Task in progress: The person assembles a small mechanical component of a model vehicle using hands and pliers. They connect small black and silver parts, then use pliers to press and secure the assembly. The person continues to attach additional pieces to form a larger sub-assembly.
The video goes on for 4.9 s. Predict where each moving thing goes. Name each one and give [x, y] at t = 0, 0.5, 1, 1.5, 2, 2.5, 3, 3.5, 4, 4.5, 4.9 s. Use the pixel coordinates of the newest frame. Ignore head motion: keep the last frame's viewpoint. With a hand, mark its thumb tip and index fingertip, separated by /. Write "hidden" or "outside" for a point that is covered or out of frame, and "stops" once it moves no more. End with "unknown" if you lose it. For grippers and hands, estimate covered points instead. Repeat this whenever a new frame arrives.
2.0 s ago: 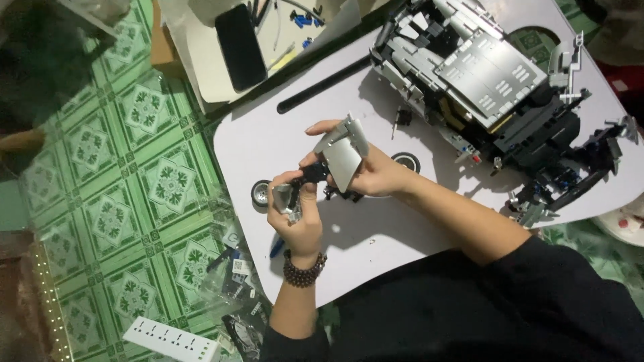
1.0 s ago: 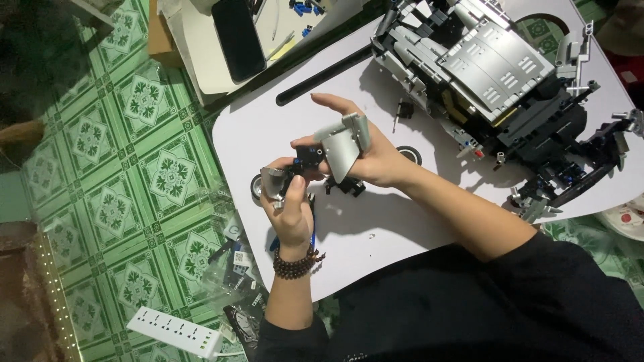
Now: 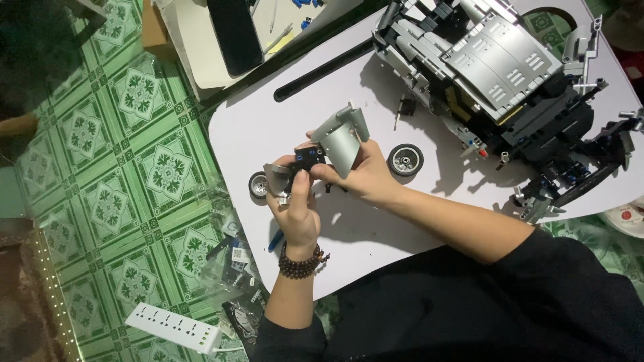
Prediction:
large silver curved panel with black block: [335, 144] [343, 134] [342, 122] [347, 123] [343, 140] [338, 143] [339, 137] [342, 115] [331, 124] [331, 131] [332, 131]
small silver curved panel piece: [279, 181] [297, 179] [307, 180] [310, 179] [289, 173] [283, 171] [290, 175] [274, 171] [275, 178] [279, 189] [280, 183]
left hand: [302, 172]/[294, 156] [322, 171]/[313, 157] [329, 169]/[323, 160] [331, 165]/[326, 156] [305, 162]/[307, 149] [299, 162]/[305, 153] [301, 160]/[306, 156] [284, 161]/[281, 154] [286, 170]/[266, 152] [305, 180]/[272, 168] [305, 172]/[284, 161]
right hand: [302, 166]/[312, 159] [312, 164]/[316, 153] [314, 152]/[321, 147] [318, 144]/[323, 142] [322, 180]/[297, 136] [313, 169]/[311, 126] [317, 164]/[316, 124] [326, 141]/[322, 85] [323, 161]/[323, 73] [327, 182]/[316, 82] [308, 183]/[308, 91]

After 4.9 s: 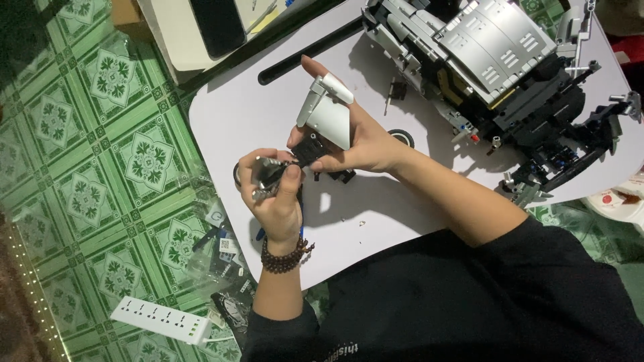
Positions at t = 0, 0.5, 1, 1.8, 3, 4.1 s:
large silver curved panel with black block: [323, 119] [316, 120] [317, 105] [315, 112] [286, 108] [276, 115]
small silver curved panel piece: [268, 175] [262, 163] [257, 162] [277, 181] [311, 168] [310, 171]
left hand: [294, 162]/[272, 151] [285, 160]/[279, 155] [270, 161]/[269, 144] [286, 171]/[273, 161] [300, 156]/[303, 152] [290, 154]/[303, 147]
right hand: [298, 175]/[296, 74] [311, 169]/[300, 71] [308, 158]/[308, 62] [307, 164]/[305, 65] [318, 139]/[294, 99] [303, 138]/[282, 109]

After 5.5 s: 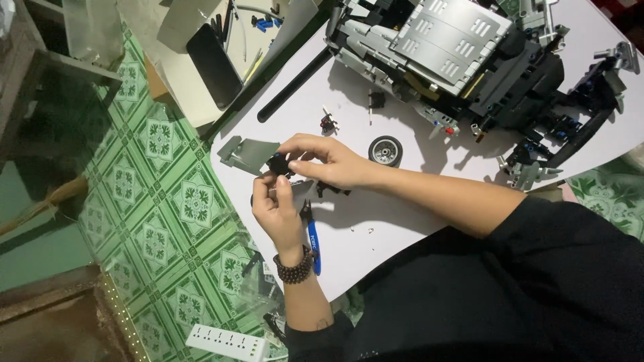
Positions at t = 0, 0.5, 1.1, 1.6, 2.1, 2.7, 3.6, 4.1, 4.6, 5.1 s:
large silver curved panel with black block: [255, 157] [256, 155] [279, 140] [280, 140] [283, 141] [281, 143] [280, 147] [282, 148] [279, 143] [289, 123]
small silver curved panel piece: [292, 183] [293, 186] [297, 193] [299, 195] [301, 195] [300, 196] [298, 199] [301, 199] [299, 193] [291, 182]
left hand: [283, 176]/[287, 177] [280, 176]/[285, 178] [281, 189]/[276, 175] [275, 181]/[280, 182] [281, 179]/[284, 182] [281, 178]/[285, 184] [273, 184]/[276, 178] [286, 186]/[275, 175] [285, 192]/[276, 174] [285, 189]/[259, 169]
right hand: [291, 163]/[276, 153] [293, 165]/[278, 153] [292, 165]/[288, 160] [292, 166]/[280, 160] [297, 167]/[288, 156] [294, 168]/[294, 175] [287, 174]/[290, 177] [290, 179]/[283, 173] [286, 177]/[286, 170] [288, 159]/[284, 151]

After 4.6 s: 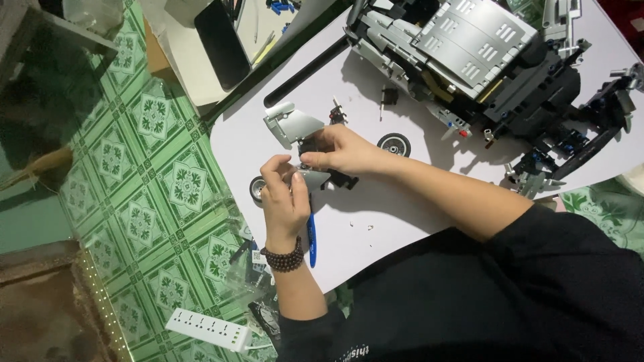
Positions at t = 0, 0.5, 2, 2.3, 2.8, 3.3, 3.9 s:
large silver curved panel with black block: [294, 127] [306, 108] [312, 111] [309, 118] [307, 114] [314, 108] [323, 99]
small silver curved panel piece: [310, 179] [304, 166] [309, 166] [307, 170] [295, 171] [277, 169] [301, 171]
left hand: [296, 176]/[288, 157] [298, 172]/[272, 151] [330, 166]/[295, 140] [324, 156]/[293, 143] [316, 155]/[277, 143] [282, 167]/[269, 146] [311, 177]/[305, 153]
right hand: [298, 161]/[298, 155] [302, 144]/[297, 136] [308, 142]/[307, 131] [306, 150]/[304, 141] [305, 147]/[300, 148] [310, 135]/[303, 139] [325, 117]/[304, 135]

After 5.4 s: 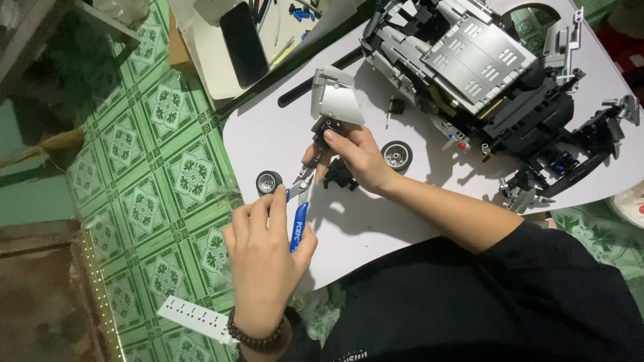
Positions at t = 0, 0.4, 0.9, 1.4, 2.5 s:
large silver curved panel with black block: [335, 104] [309, 127] [305, 133] stops
small silver curved panel piece: [314, 164] [331, 192] [329, 199] [327, 195] [330, 191]
left hand: [306, 229]/[280, 187] [295, 234]/[280, 188] [293, 235]/[279, 190] [290, 230]/[283, 192] [278, 224]/[285, 199]
right hand: [329, 136]/[316, 134] [314, 149]/[308, 155] [313, 154]/[314, 165] [307, 160]/[297, 154] [311, 158]/[303, 156]

